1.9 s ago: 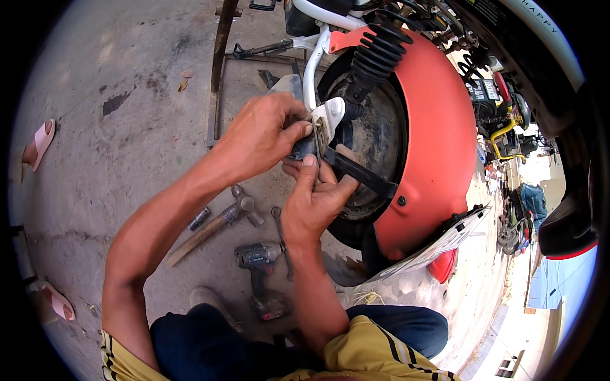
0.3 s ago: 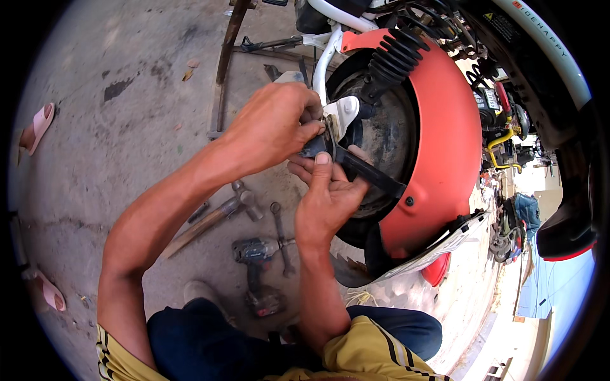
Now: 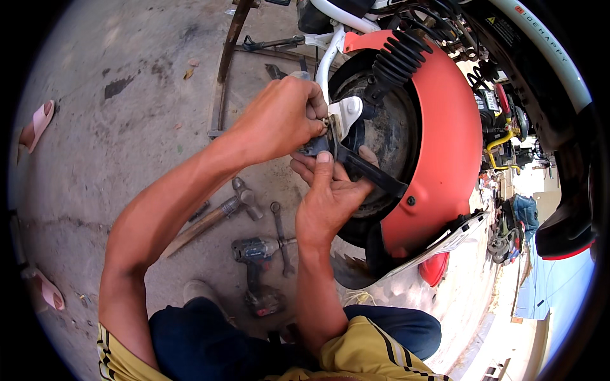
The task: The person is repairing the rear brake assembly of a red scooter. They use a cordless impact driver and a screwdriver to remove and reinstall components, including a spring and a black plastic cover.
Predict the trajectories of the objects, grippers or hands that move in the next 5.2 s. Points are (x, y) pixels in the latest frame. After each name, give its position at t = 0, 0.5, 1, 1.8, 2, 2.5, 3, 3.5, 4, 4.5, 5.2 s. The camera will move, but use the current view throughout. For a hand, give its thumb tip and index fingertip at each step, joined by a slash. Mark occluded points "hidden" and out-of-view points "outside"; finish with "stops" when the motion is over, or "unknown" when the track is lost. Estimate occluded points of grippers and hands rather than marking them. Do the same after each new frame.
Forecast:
screwdriver with green and white handle: hidden hidden hidden hidden (216, 184) (206, 193) (200, 197) (169, 162) (195, 144) (195, 139) (168, 115)
dusty gray metal bracket plate: (305, 110) (304, 109) (305, 112) (310, 117) (306, 112) (314, 143) (294, 115) stops
left hand: (316, 126)/(311, 118) (323, 126)/(311, 124) (318, 125)/(311, 115) (322, 123)/(316, 112) (319, 126)/(311, 115) (324, 121)/(319, 111) (181, 213)/(177, 200) (114, 178)/(124, 171) (142, 158)/(155, 151) (143, 153)/(159, 149) (155, 136)/(148, 108)
right hand: (327, 153)/(358, 147) (328, 154)/(360, 149) (330, 156)/(361, 149) (331, 156)/(365, 149) (330, 154)/(366, 148) (330, 154)/(371, 147) (274, 206)/(294, 187) (216, 170)/(221, 154) (252, 130)/(236, 127) (255, 123)/(237, 122) (268, 116)/(248, 106)

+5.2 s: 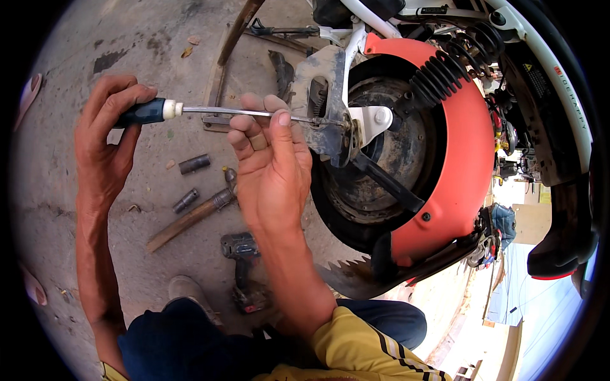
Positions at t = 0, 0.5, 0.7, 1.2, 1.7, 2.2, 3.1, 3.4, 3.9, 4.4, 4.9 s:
screwdriver with green and white handle: (217, 110) (222, 126) (218, 122) (205, 130) (179, 161) (177, 169) stops
dusty gray metal bracket plate: (322, 105) (322, 105) (322, 105) (322, 105) (322, 105) (322, 105) (328, 105) (327, 106) (321, 95) (325, 92) (326, 90)
left hand: (154, 121)/(149, 87) (164, 151)/(170, 116) (153, 137)/(165, 106) (164, 133)/(180, 110) (155, 160)/(151, 152) (237, 113)/(235, 111) (291, 126)/(299, 116) (291, 133)/(302, 121) (328, 151)/(337, 139) (330, 148)/(335, 137) (334, 149)/(335, 140)
right hand: (290, 113)/(267, 98) (285, 135)/(266, 111) (290, 158)/(271, 139) (296, 183)/(290, 174) (274, 198)/(277, 190) (293, 211)/(310, 190) (345, 180)/(325, 166) (338, 159)/(309, 158) (340, 161)/(319, 152) (337, 164)/(314, 157) (336, 162)/(311, 161)

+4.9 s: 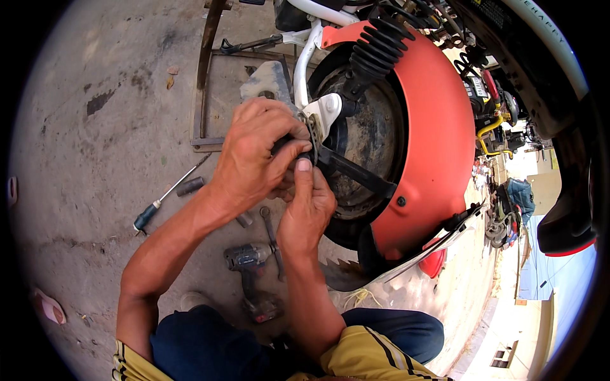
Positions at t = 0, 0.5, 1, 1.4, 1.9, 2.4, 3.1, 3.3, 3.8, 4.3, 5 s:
dusty gray metal bracket plate: (273, 91) (271, 92) (269, 94) (274, 90) (271, 90) (270, 90) (267, 92) (280, 90) (277, 91) (278, 89) (301, 100)
black metal fender strut: (357, 173) (360, 172) (361, 173) (359, 175) (369, 175) (360, 173) (356, 170) (359, 171) (359, 172) (360, 171) (372, 177)
left hand: (299, 147)/(297, 138) (299, 142)/(296, 131) (299, 142)/(293, 135) (295, 141)/(295, 130) (299, 136)/(297, 126) (293, 141)/(297, 128) (292, 145)/(297, 130) (298, 143)/(305, 128) (299, 143)/(295, 137) (300, 145)/(292, 135) (287, 174)/(278, 154)
right hand: (306, 160)/(282, 164) (353, 179)/(331, 179) (348, 167)/(330, 173) (339, 167)/(323, 178) (344, 160)/(329, 170) (320, 158)/(322, 168) (308, 155)/(305, 176) (307, 157)/(302, 171) (308, 159)/(304, 172) (316, 155)/(309, 176) (352, 167)/(326, 181)

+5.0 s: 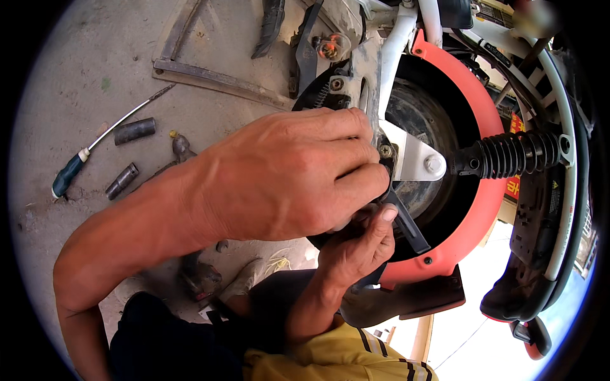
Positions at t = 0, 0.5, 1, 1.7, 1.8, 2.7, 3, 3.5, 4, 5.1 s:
dusty gray metal bracket plate: (362, 90) (365, 91) (373, 92) (383, 99) (385, 90) (387, 92) (388, 93) (382, 94) (379, 89) (377, 85)
black metal fender strut: (407, 224) (419, 237) (402, 221) (392, 215) (392, 215) (389, 213) (391, 213) (395, 214) (395, 212) (400, 215)
left hand: (336, 196)/(349, 179) (346, 199)/(356, 173) (336, 197)/(365, 171) (362, 182)/(380, 162) (359, 171)/(373, 156) (359, 165)/(373, 155) (361, 164)/(379, 156) (361, 163)/(372, 152) (360, 169)/(376, 156) (371, 172)/(378, 161)
right hand: (398, 211)/(353, 200) (411, 229)/(387, 215) (410, 222)/(386, 208) (391, 209)/(367, 192) (390, 208)/(368, 192) (389, 202)/(371, 190) (390, 203)/(373, 191) (397, 204)/(374, 190) (391, 200)/(374, 190) (341, 208)/(387, 207)

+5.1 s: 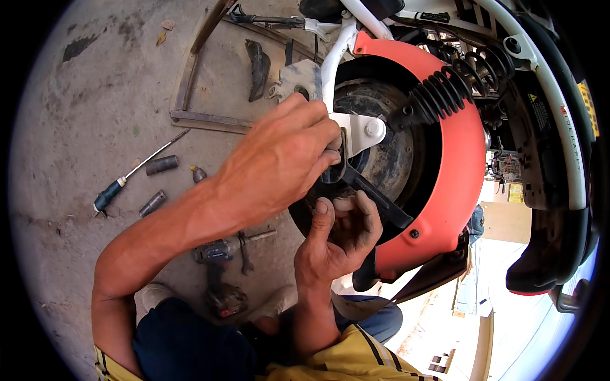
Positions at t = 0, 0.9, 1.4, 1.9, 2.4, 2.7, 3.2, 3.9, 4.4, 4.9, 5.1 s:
left hand: (326, 159)/(326, 146) (326, 154)/(324, 143) (315, 152)/(316, 143) (319, 152)/(312, 143) (321, 152)/(317, 143) (323, 151)/(321, 141) (317, 154)/(319, 143) (314, 151)/(314, 140) (311, 149)/(317, 140) (315, 152)/(314, 139) (318, 150)/(316, 139)
right hand: (318, 201)/(361, 192) (320, 182)/(355, 166) (315, 176)/(352, 163) (313, 179)/(352, 162) (311, 178)/(353, 160) (314, 177)/(355, 159) (311, 177)/(354, 158) stops

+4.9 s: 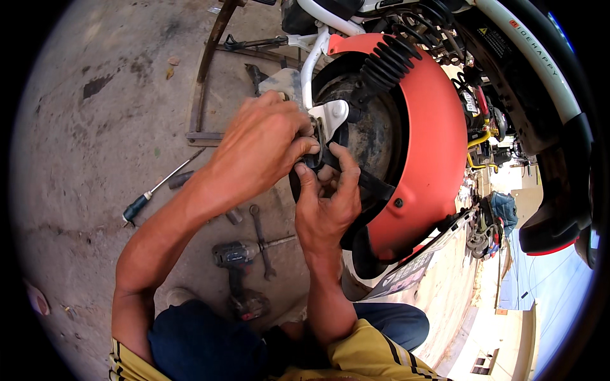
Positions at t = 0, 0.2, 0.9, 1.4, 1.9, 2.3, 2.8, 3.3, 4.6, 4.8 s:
right hand: (301, 168)/(332, 146) (302, 168)/(335, 146) (335, 166)/(340, 151) stops

